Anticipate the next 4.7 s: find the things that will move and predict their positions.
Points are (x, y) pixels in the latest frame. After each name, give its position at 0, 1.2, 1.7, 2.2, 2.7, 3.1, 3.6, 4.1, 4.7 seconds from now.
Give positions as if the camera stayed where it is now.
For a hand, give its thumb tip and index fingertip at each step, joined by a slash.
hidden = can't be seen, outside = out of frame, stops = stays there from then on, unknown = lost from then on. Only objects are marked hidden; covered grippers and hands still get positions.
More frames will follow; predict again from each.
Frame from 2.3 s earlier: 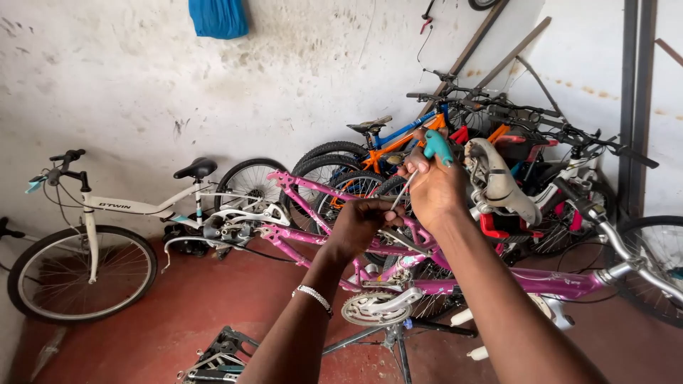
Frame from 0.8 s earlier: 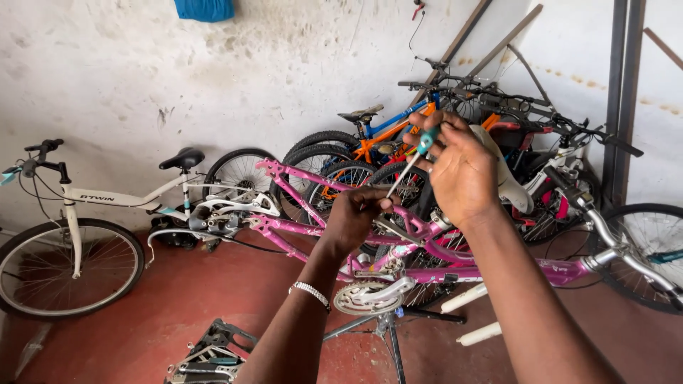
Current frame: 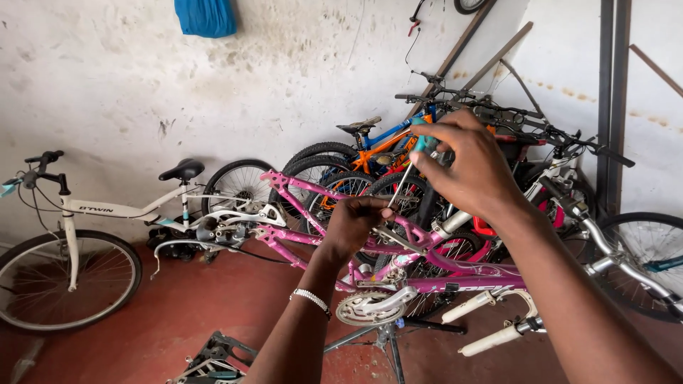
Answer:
teal T-handle hex key: (416, 154) (420, 151) (435, 154) (426, 152) (425, 151) (455, 129) (411, 205) stops
left hand: (393, 215)/(396, 204) (394, 217)/(392, 209) (374, 235)/(382, 219) (381, 224)/(381, 215) (381, 227)/(385, 220) (384, 228)/(383, 222) (380, 225)/(385, 221) (386, 230)/(387, 221) (385, 228)/(380, 221)
right hand: (426, 159)/(412, 131) (452, 143)/(454, 142) (462, 124)/(424, 139) (437, 133)/(415, 118) (418, 152)/(448, 123) (444, 131)/(425, 143) (401, 211)/(400, 224) (405, 214)/(398, 226) (405, 214)/(396, 226)

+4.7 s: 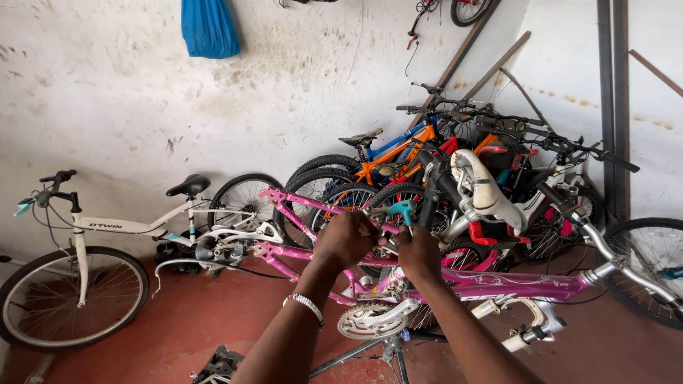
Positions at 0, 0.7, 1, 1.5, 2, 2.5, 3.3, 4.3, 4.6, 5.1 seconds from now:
teal T-handle hex key: (408, 220) (408, 220) (408, 220) (409, 221) (410, 220) (410, 219) (411, 220) (410, 220) (417, 199) (387, 183)
left hand: (381, 241)/(377, 234) (385, 244)/(384, 234) (384, 243)/(374, 236) (382, 239)/(380, 231) (384, 235)/(384, 230) (381, 234)/(386, 232) (385, 243)/(376, 231) (376, 224)/(373, 221) (359, 218)/(353, 200) (368, 212)/(368, 207)
right hand: (402, 227)/(394, 239) (402, 228)/(397, 236) (402, 228)/(397, 235) (404, 227)/(397, 236) (402, 228)/(395, 237) (401, 228)/(396, 238) (402, 230)/(396, 240) (402, 229)/(395, 242) (399, 206)/(409, 205) (380, 183)/(387, 187)

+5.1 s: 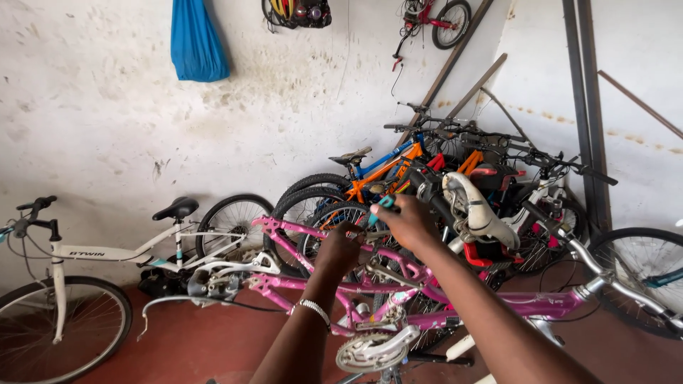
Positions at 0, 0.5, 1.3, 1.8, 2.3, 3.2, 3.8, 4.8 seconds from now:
teal T-handle hex key: (382, 209) (384, 211) (379, 214) (362, 206) (375, 209) (380, 211) (378, 209) (403, 165)
left hand: (364, 239)/(363, 233) (362, 240)/(370, 233) (364, 243)/(370, 232) (358, 250)/(360, 241) (366, 247)/(367, 231) (378, 242)/(366, 239) (376, 243)/(369, 242) (379, 243)/(377, 230)
right hand: (375, 209)/(382, 212) (379, 209)/(386, 214) (378, 206)/(382, 222) (353, 214)/(361, 225) (369, 211)/(377, 221) (366, 216)/(387, 229) (367, 216)/(402, 227) (409, 142)/(404, 142)

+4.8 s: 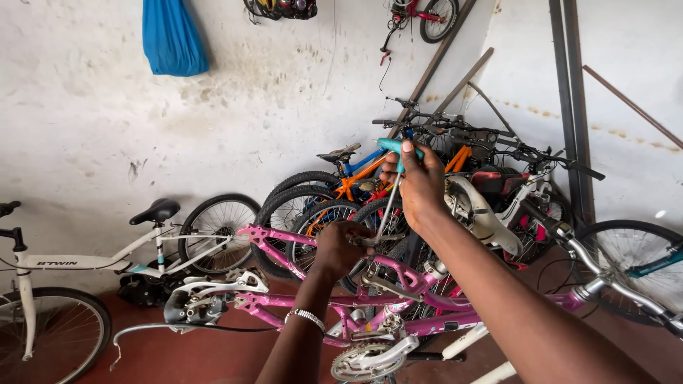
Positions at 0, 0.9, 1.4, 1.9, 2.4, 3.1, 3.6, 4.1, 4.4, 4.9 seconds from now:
teal T-handle hex key: (399, 169) (394, 173) (383, 176) (388, 183) (396, 184) (386, 176) (393, 181) stops
left hand: (373, 252)/(371, 238) (364, 232)/(375, 230) (366, 228)/(378, 221) (367, 231)/(371, 223) (364, 232)/(369, 224) (373, 233)/(368, 225) (372, 230)/(374, 220) (371, 232)/(373, 222) (372, 234)/(372, 226) (375, 234)/(367, 228)
right hand: (407, 144)/(400, 143) (403, 156)/(398, 146) (389, 165)/(385, 150) (385, 187)/(397, 150) (403, 182)/(404, 150) (400, 143)/(382, 156) (392, 152)/(370, 150) (401, 171)/(396, 166) (447, 174)/(432, 165) (388, 169)/(378, 186)

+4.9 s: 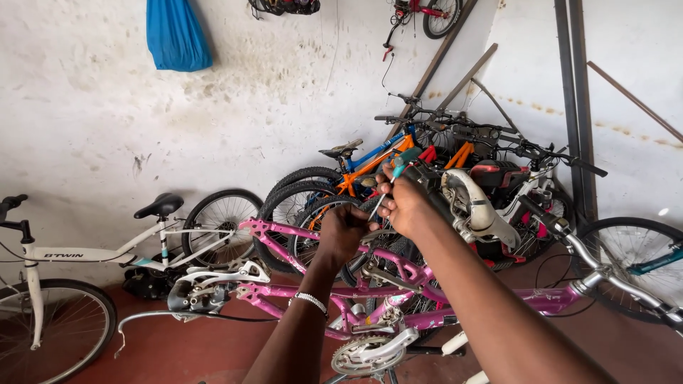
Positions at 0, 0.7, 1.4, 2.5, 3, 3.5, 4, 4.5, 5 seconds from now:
left hand: (377, 225)/(369, 220) (381, 216)/(378, 208) (377, 217)/(376, 215) (373, 221)/(378, 217) (375, 220)/(373, 219) (380, 223)/(371, 220) (382, 220)/(376, 218) stops
right hand: (390, 162)/(380, 178) (402, 143)/(383, 153) (374, 189)/(377, 188) (382, 192)/(380, 187) (383, 187)/(376, 183) (396, 138)/(389, 158) (396, 155)/(386, 140) (432, 154)/(426, 142) (397, 123)/(385, 148)

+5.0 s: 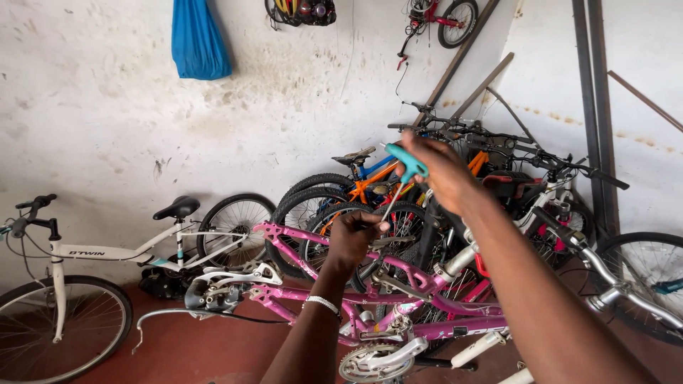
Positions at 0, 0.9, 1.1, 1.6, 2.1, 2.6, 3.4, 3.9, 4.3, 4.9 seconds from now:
teal T-handle hex key: (404, 178) (410, 176) (407, 178) (399, 177) (405, 182) (420, 189) (404, 265) stops
left hand: (390, 227)/(385, 220) (366, 242)/(372, 235) (366, 241)/(372, 234) (376, 243)/(370, 237) (378, 243)/(372, 236) (376, 239)/(376, 236) (380, 230)/(376, 231) (376, 237)/(372, 235) stops
right hand: (407, 133)/(395, 157) (435, 171)/(411, 147) (421, 171)/(406, 148) (427, 151)/(427, 118) (405, 186)/(397, 171) (432, 187)/(435, 171) (392, 267)/(391, 260) (395, 265)/(395, 268) stops

